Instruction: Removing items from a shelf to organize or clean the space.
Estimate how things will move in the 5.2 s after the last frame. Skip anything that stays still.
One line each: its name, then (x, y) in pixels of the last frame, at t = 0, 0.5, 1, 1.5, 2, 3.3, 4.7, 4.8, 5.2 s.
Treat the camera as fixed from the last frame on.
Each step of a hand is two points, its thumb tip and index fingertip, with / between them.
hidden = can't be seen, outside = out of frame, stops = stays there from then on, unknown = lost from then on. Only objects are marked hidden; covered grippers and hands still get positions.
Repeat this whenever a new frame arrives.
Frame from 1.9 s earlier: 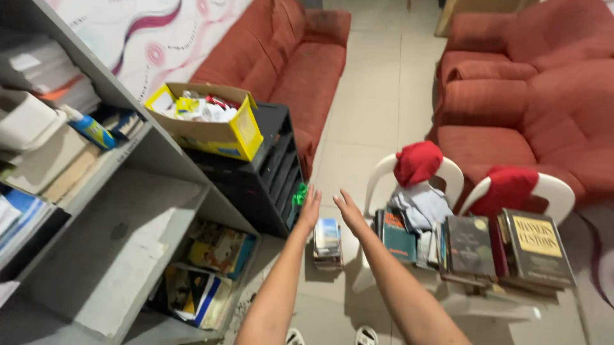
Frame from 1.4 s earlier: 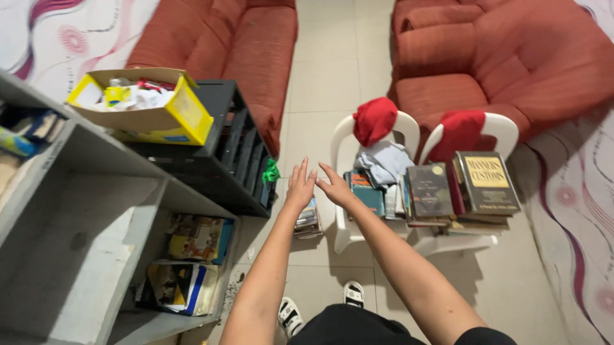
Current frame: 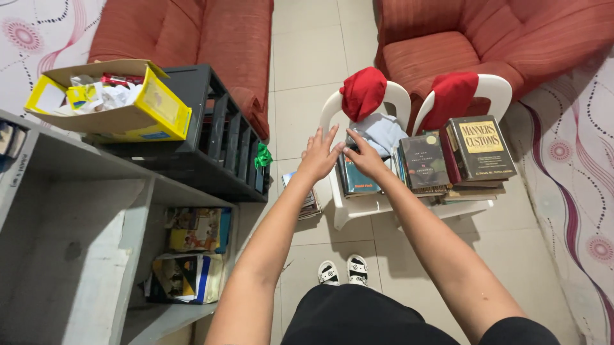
red cleaning cloth: (364, 93) (364, 93) (364, 93) (364, 93) (364, 93) (367, 92) (284, 166) (275, 179) (249, 225)
left hand: (344, 146)/(337, 126) (347, 140)/(340, 119) (341, 131)/(331, 111) (363, 94)/(351, 81) (365, 88)/(344, 78) (361, 80)/(356, 81) (273, 159)/(271, 163) (265, 173)/(263, 177) (235, 222)/(233, 225)
right hand: (343, 150)/(348, 129) (342, 140)/(344, 118) (340, 133)/(344, 113) (370, 94)/(373, 79) (379, 89)/(383, 80) (371, 92)/(378, 89) (289, 157)/(281, 142) (281, 172)/(272, 156) (254, 223)/(245, 198)

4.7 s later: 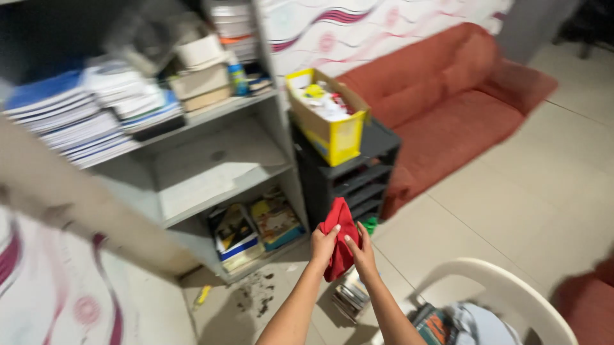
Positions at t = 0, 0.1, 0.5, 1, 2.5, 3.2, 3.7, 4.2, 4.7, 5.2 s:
red cleaning cloth: (340, 238) (325, 238) (276, 242) (223, 219) (172, 181) (220, 146) (263, 163) (274, 234) (254, 247) (187, 217)
left hand: (338, 225)/(335, 225) (321, 226)/(319, 227) (270, 230)/(269, 230) (220, 217)/(219, 215) (188, 192)/(177, 190) (182, 199)/(169, 195) (170, 195)/(157, 191) (230, 233)/(225, 219) (239, 255)/(244, 237) (171, 208)/(164, 200)
right hand: (347, 237)/(357, 222) (330, 238)/(340, 223) (276, 245)/(292, 224) (217, 234)/(229, 208) (173, 188)/(169, 180) (223, 156)/(224, 152) (259, 171)/(263, 171) (275, 232)/(277, 229) (258, 247)/(253, 236) (175, 221)/(171, 208)

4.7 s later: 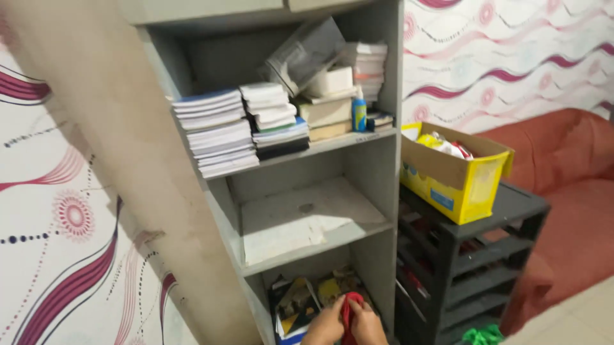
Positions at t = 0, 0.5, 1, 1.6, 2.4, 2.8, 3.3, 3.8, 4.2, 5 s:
red cleaning cloth: (351, 314) (272, 258) (287, 212) (334, 196) (354, 314) (368, 314) (423, 312) (494, 313) (517, 302) outside
left hand: (338, 319)/(343, 293) (259, 242)/(253, 231) (284, 233)/(277, 228) (285, 233)/(281, 228) (324, 291)/(316, 275) (342, 311)/(332, 268) (393, 307)/(388, 255) (497, 296)/(466, 250) (581, 279)/(575, 293) outside
right hand: (356, 316)/(348, 298) (259, 259)/(257, 244) (283, 216)/(284, 209) (324, 197)/(328, 192) (362, 296)/(363, 296) (384, 301)/(388, 280) (458, 300)/(462, 281) (565, 303)/(561, 282) (596, 299)/(582, 283) outside

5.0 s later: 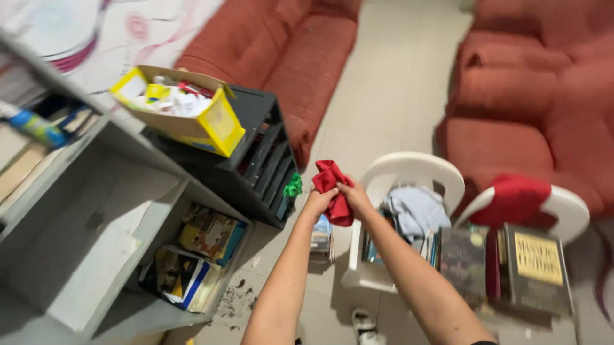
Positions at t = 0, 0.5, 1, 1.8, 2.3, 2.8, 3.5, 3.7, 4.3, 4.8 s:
red cleaning cloth: (333, 191) (381, 227) (390, 237) (384, 242) stops
left hand: (337, 189)/(334, 182) (336, 214)/(333, 204) (365, 228)/(362, 213) (317, 222)/(313, 212) (310, 232)/(301, 226) (313, 236)/(311, 238) (314, 237)/(315, 240) (314, 234)/(318, 237) (316, 234)/(319, 237) (307, 246)/(300, 244)
right hand: (338, 182)/(336, 173) (388, 217)/(390, 212) (385, 226)/(409, 221) (319, 224)/(324, 207) (315, 232)/(325, 221) (320, 235)/(326, 240) (322, 234)/(320, 238) (321, 232)/(319, 239) (322, 232)/(320, 241) (316, 240)/(318, 247)

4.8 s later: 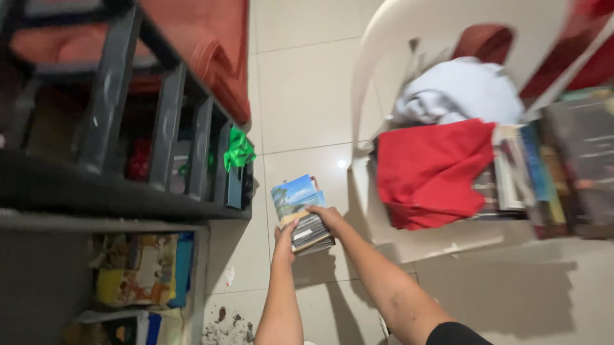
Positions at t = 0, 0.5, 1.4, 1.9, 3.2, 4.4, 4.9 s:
red cleaning cloth: (432, 173) (432, 173) (432, 173) (432, 173) (432, 173) (432, 173) (507, 146)
stack of books with beach cover: (301, 212) (339, 198) outside outside hidden hidden hidden
left hand: (297, 222)/(285, 222) (316, 220)/(318, 217) outside outside (316, 169)/(283, 165) (337, 188)/(314, 180) (336, 205)/(314, 200)
right hand: (309, 208)/(314, 215) (345, 195)/(351, 193) outside outside (416, 162)/(440, 94) (429, 180)/(467, 119) (485, 153)/(491, 132)

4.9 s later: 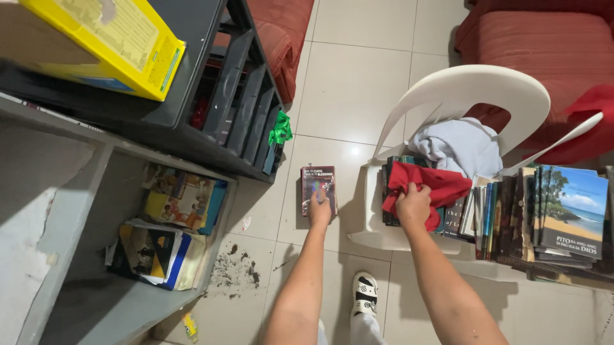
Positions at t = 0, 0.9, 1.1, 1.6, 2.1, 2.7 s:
red cleaning cloth: (425, 191) (412, 188) stops
left hand: (326, 196)/(315, 190) (310, 186)/(299, 179) (307, 187)/(296, 183) (318, 187)/(304, 192) (324, 191)/(306, 190) (323, 194)/(313, 195)
right hand: (401, 192)/(408, 184) (327, 191)/(333, 172) (324, 190)/(337, 176) (330, 187)/(337, 188) (335, 186)/(334, 191) (338, 187)/(338, 190)

